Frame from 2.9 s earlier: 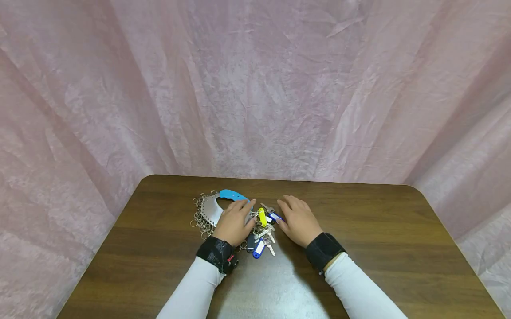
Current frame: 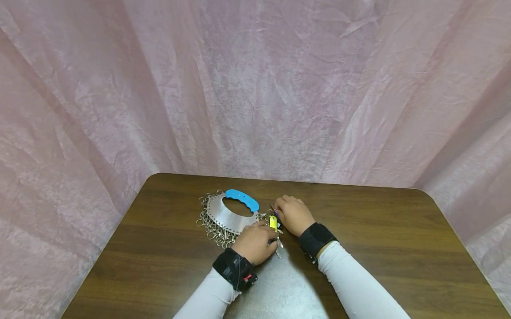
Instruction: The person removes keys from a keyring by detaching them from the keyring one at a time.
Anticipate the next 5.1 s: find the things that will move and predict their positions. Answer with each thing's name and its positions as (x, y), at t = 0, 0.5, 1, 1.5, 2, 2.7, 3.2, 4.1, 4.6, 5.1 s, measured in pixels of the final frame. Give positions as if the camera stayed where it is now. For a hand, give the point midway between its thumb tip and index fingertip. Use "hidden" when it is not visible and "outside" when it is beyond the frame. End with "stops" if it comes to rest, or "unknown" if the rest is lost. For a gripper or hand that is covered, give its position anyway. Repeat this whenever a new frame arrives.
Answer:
key with blue tag: hidden hidden (279, 228) (278, 233) (279, 238) (279, 238) (278, 238) stops
left hand: (276, 238) (267, 225) (263, 219) (262, 219) (261, 221) (267, 227) stops
right hand: (274, 211) (274, 212) (273, 217) (272, 221) (271, 224) (272, 229) stops

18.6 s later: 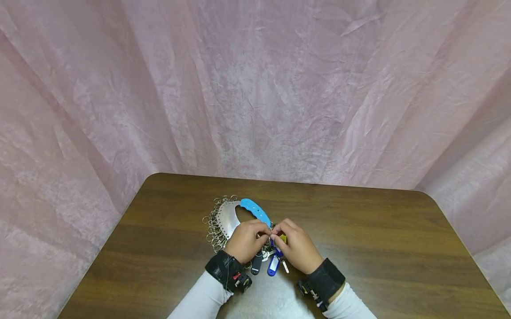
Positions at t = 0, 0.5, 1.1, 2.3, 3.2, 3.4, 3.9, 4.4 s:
key with blue tag: (275, 245) (276, 243) (277, 239) (308, 229) (347, 228) (355, 231) (375, 239) (382, 246)
left hand: (268, 234) (264, 229) (261, 229) (256, 230) stops
right hand: (270, 236) (272, 232) (276, 229) (309, 224) (350, 222) (358, 225) (380, 234) (385, 239)

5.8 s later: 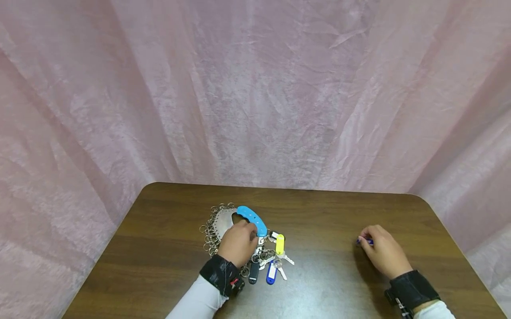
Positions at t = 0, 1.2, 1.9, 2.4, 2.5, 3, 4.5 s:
left hand: (255, 235) (267, 234) (264, 236) (263, 238) (263, 237) (263, 239) (262, 235)
right hand: (358, 237) (357, 242) (345, 237) (323, 237) (317, 238) (289, 239) (268, 240)

